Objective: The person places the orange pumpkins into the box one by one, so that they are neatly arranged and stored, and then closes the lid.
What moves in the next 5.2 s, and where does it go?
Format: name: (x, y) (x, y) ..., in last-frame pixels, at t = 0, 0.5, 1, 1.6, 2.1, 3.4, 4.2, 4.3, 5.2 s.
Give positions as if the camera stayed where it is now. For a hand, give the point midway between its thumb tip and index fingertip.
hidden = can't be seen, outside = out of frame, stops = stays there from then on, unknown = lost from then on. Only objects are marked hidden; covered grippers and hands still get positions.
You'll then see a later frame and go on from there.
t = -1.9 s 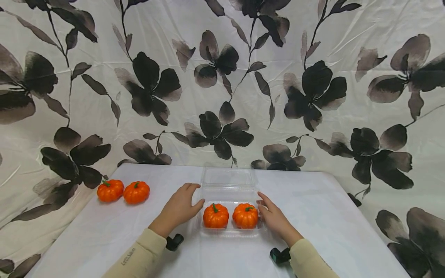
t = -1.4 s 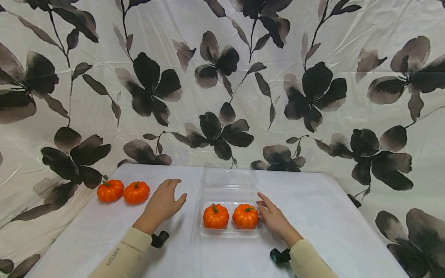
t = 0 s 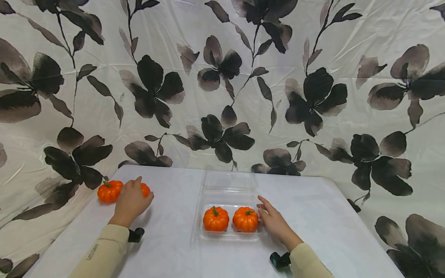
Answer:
small orange pumpkin: (142, 191) (141, 191) (141, 191) (141, 191) (142, 190) (146, 188) (157, 185) (158, 185) (169, 187)
left hand: (141, 185) (136, 187) (135, 189) (134, 190) (135, 189) (138, 187) (149, 182) (150, 182) (162, 183)

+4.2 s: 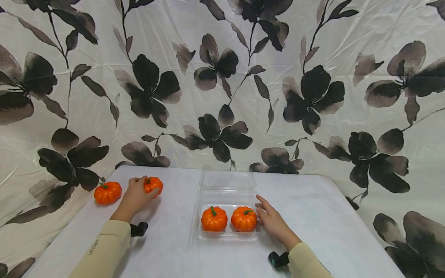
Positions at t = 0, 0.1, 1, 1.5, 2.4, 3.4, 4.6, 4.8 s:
small orange pumpkin: (152, 186) (154, 186) (164, 188) (170, 187) (175, 183) (186, 185) (206, 187) (209, 188)
left hand: (146, 183) (147, 182) (160, 184) (166, 183) (174, 177) (178, 174) (200, 179) (203, 180)

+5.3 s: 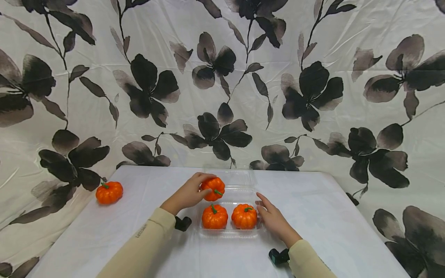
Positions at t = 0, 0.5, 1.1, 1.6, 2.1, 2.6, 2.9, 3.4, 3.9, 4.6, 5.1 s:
small orange pumpkin: (213, 189) (215, 192) (216, 196) stops
left hand: (209, 184) (211, 188) (210, 193) (209, 194) (207, 196) (208, 194) (205, 192) (191, 189) (174, 185) (145, 185) (130, 187)

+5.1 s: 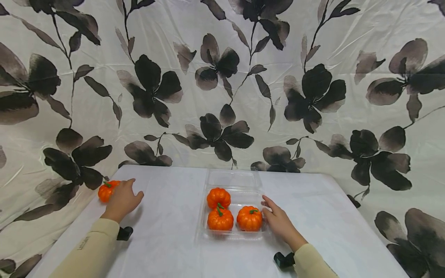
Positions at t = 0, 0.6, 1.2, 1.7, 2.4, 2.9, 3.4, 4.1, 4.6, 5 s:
small orange pumpkin: (108, 192) (108, 192) (113, 189) (114, 189) (114, 189) (115, 188) (122, 184) (139, 179) (149, 178) (155, 178)
left hand: (132, 186) (114, 186) (108, 188) (106, 187) (105, 188) (107, 186) (117, 183) (137, 175) (141, 167) (148, 167)

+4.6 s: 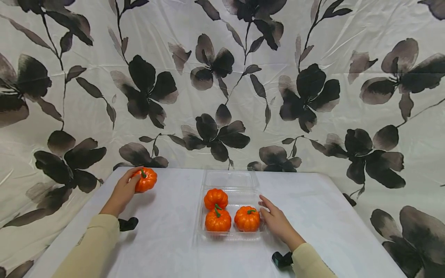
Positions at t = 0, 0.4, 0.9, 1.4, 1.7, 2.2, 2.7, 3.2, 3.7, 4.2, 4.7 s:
small orange pumpkin: (145, 180) (151, 179) (157, 178) (167, 177) (172, 177) (181, 177) (191, 177) (200, 177) (208, 178) (216, 178) (225, 183)
left hand: (136, 168) (144, 169) (151, 168) (160, 169) (165, 171) (174, 171) (184, 171) (193, 172) (201, 173) (210, 173) (220, 177)

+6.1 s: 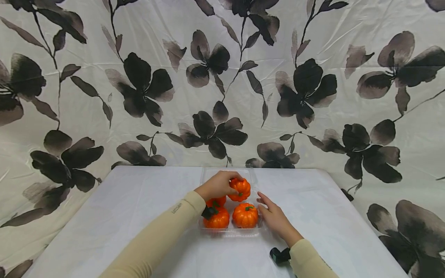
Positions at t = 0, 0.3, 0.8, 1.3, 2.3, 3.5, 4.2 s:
left hand: (235, 187) (235, 190) (235, 195) (234, 195) (222, 179) (198, 170) (194, 176)
right hand: (251, 196) (251, 197) (250, 196) (250, 197) (252, 190) (253, 179) (250, 179)

